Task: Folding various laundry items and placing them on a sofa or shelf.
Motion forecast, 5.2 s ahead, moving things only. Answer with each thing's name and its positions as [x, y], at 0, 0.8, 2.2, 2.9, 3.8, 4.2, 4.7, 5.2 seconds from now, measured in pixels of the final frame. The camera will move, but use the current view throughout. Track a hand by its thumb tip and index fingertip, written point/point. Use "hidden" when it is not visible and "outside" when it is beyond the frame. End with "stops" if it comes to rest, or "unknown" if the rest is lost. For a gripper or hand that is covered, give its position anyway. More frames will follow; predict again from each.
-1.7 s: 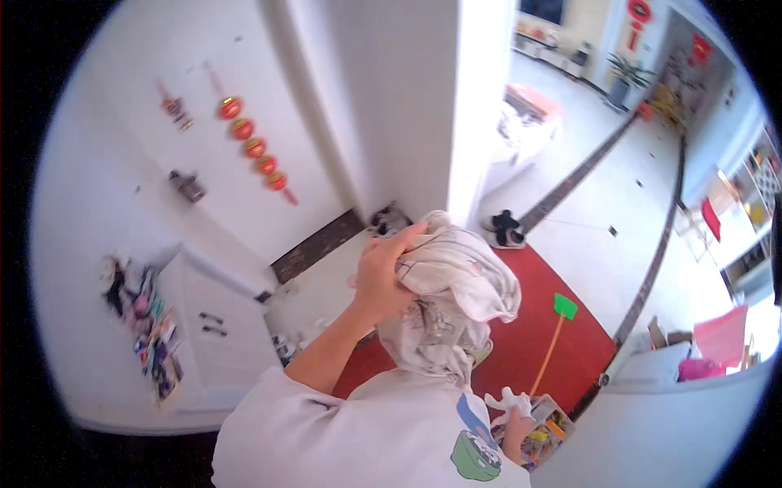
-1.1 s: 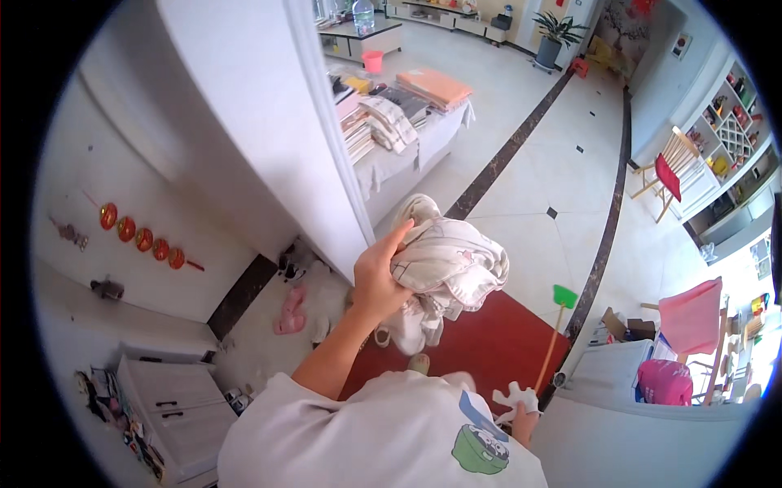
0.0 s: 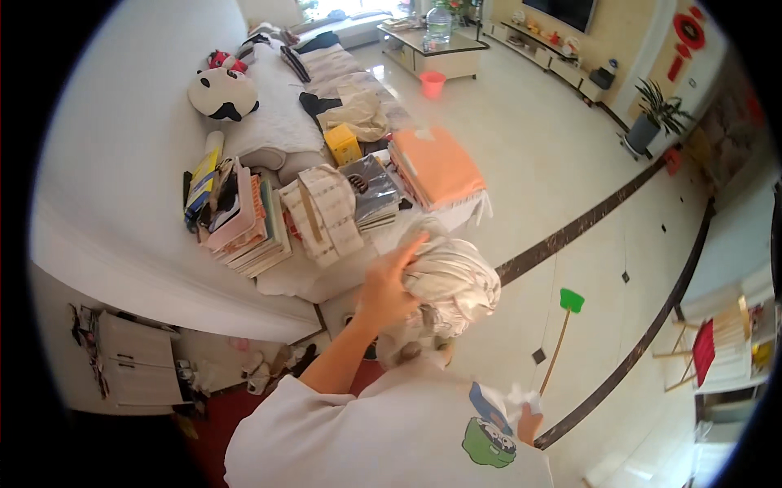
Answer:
cream floral garment: [442, 290] [529, 97] [415, 23] [358, 12] [323, 14] [324, 45] hidden hidden
green fly swatter with wooden handle: [558, 344] [602, 206] [453, 59] [400, 35] [360, 19] [353, 4] outside outside
crumpled white tissue: [523, 398] [596, 255] [482, 79] [428, 47] [383, 27] [370, 13] [371, 7] [356, 17]
left hand: [433, 283]/[423, 236] [513, 93]/[498, 74] [407, 23]/[394, 17] [349, 12]/[340, 8] [313, 11]/[307, 7] [318, 44]/[307, 44] [366, 12]/[367, 10] [355, 16]/[355, 17]
right hand: [527, 406]/[527, 407] [594, 253]/[594, 260] [485, 80]/[491, 82] [430, 47]/[433, 49] [386, 25]/[388, 26] [372, 12]/[372, 13] [369, 7]/[369, 8] [378, 8]/[381, 7]

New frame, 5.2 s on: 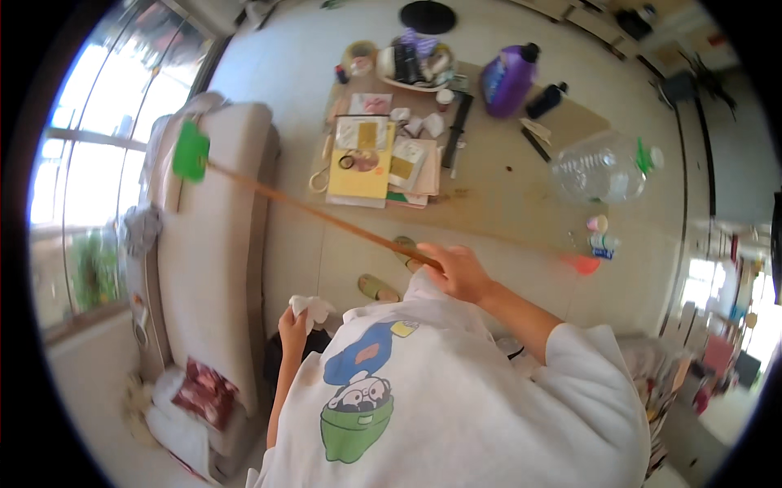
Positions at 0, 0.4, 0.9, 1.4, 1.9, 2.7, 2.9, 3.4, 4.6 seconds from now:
green fly swatter with wooden handle: [305, 210] [570, 166] [556, 171] [538, 165] [538, 165] hidden hidden hidden hidden
crumpled white tissue: [313, 309] [325, 258] [326, 283] [392, 235] [494, 204] hidden hidden hidden hidden
light blue shirt: [141, 229] [141, 229] [141, 229] [141, 229] [141, 229] [141, 229] [141, 229] [141, 229] [137, 255]
left hand: [304, 310]/[303, 307] [318, 268]/[317, 266] [323, 291]/[319, 288] [390, 254]/[388, 239] [320, 279]/[314, 265] [240, 330]/[242, 329] [250, 323]/[252, 322] [266, 314]/[273, 315] [169, 299]/[178, 304]
right hand: [427, 273]/[423, 252] [526, 236]/[524, 233] [532, 196]/[534, 198] [425, 226]/[413, 223] [496, 201]/[510, 199] [226, 219]/[228, 209] [210, 219]/[213, 213] [164, 215]/[166, 203] [144, 239]/[144, 246]

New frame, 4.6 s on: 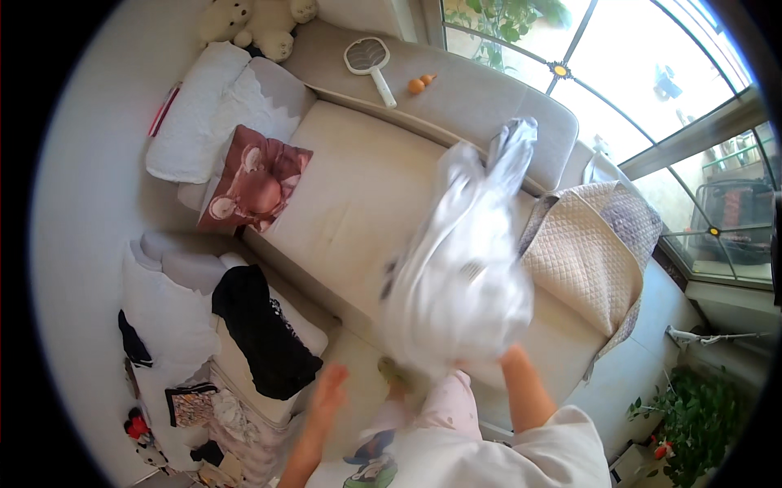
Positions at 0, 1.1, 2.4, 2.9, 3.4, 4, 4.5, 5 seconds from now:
light blue shirt: [462, 262] [211, 466] [232, 413] [228, 414] [203, 428] [227, 416] stops
left hand: [343, 390]/[340, 368] [193, 475]/[192, 470] [275, 398]/[274, 405] [253, 431]/[257, 432] [197, 453]/[194, 460] [261, 414]/[258, 411] [258, 392]/[257, 392] [254, 368]/[255, 367]
right hand: [461, 358]/[458, 324] [285, 453]/[270, 435] [310, 446]/[312, 433] [280, 451]/[283, 442] [270, 442]/[272, 434] [281, 452]/[284, 445] [279, 451]/[284, 445] [287, 458]/[292, 452]

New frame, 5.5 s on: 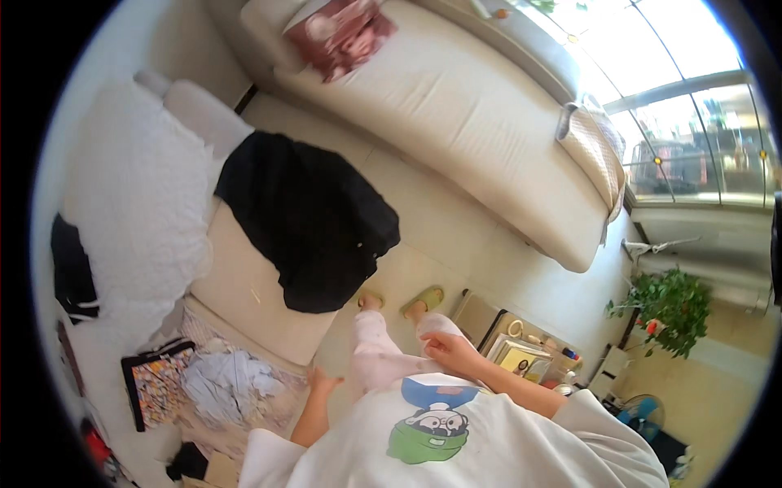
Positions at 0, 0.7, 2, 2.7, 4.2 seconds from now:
left hand: [327, 371]/[319, 374] [464, 240]/[456, 227] [353, 92]/[326, 82] [324, 53]/[302, 47] [390, 29]/[376, 27]
right hand: [429, 353]/[423, 341] [549, 312]/[545, 304] [565, 175]/[559, 174] unknown

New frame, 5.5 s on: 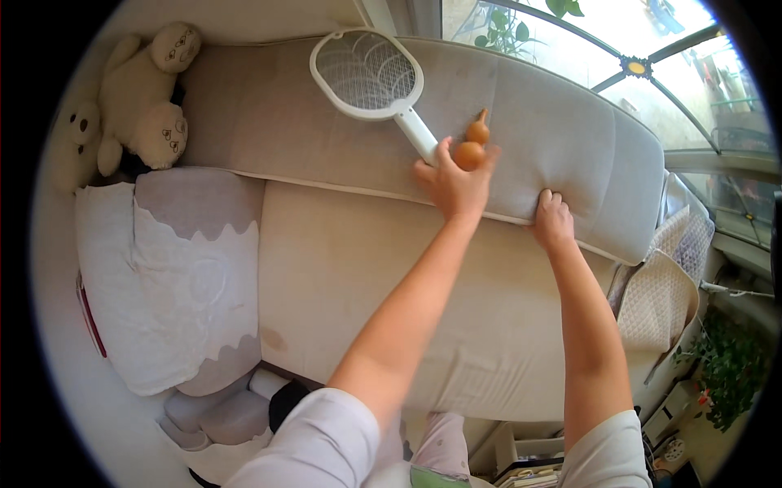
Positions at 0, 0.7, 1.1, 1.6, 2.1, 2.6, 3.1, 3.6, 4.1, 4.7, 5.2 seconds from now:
white electric mosquito racket: [381, 90] [354, 296] [284, 431] outside outside outside outside outside hidden hidden hidden
small orange gourd: [473, 144] [383, 395] [324, 474] outside [328, 484] outside [305, 485] hidden hidden hidden hidden
white quilted cover: [159, 281] [159, 281] [159, 281] [159, 281] [159, 281] [159, 281] [159, 281] [159, 281] [159, 281] [159, 278] [153, 307]
left hand: [487, 157]/[451, 141] [393, 397]/[379, 379] [337, 475]/[325, 465] [360, 486]/[351, 484] [329, 480]/[338, 479] outside [372, 461]/[370, 455] [335, 462]/[333, 455] [223, 390]/[223, 374] [209, 328]/[217, 320] [212, 362]/[210, 347]
right hand: [534, 226]/[547, 201] [544, 231]/[560, 200] [490, 443]/[498, 420] [508, 432]/[516, 414] [501, 465]/[502, 451] [500, 469]/[497, 458] [488, 469]/[487, 457] [490, 457]/[493, 447] [467, 465]/[470, 456] [426, 482]/[432, 473] [395, 485]/[401, 476]

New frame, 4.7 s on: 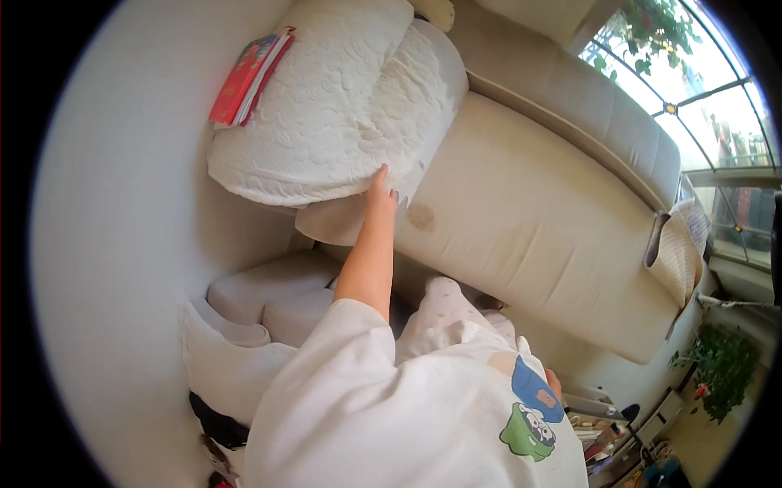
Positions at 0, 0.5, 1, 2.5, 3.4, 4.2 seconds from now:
white quilted cover: [336, 110] [362, 111] [370, 110] [399, 102] [372, 108] [369, 109]
left hand: [387, 168]/[384, 172] [403, 187]/[398, 178] [411, 189]/[407, 176] [415, 209]/[416, 199] [412, 209]/[414, 201] [447, 160]/[443, 153]
right hand: [536, 380]/[541, 370] [523, 371]/[526, 363] [524, 374]/[525, 368] unknown

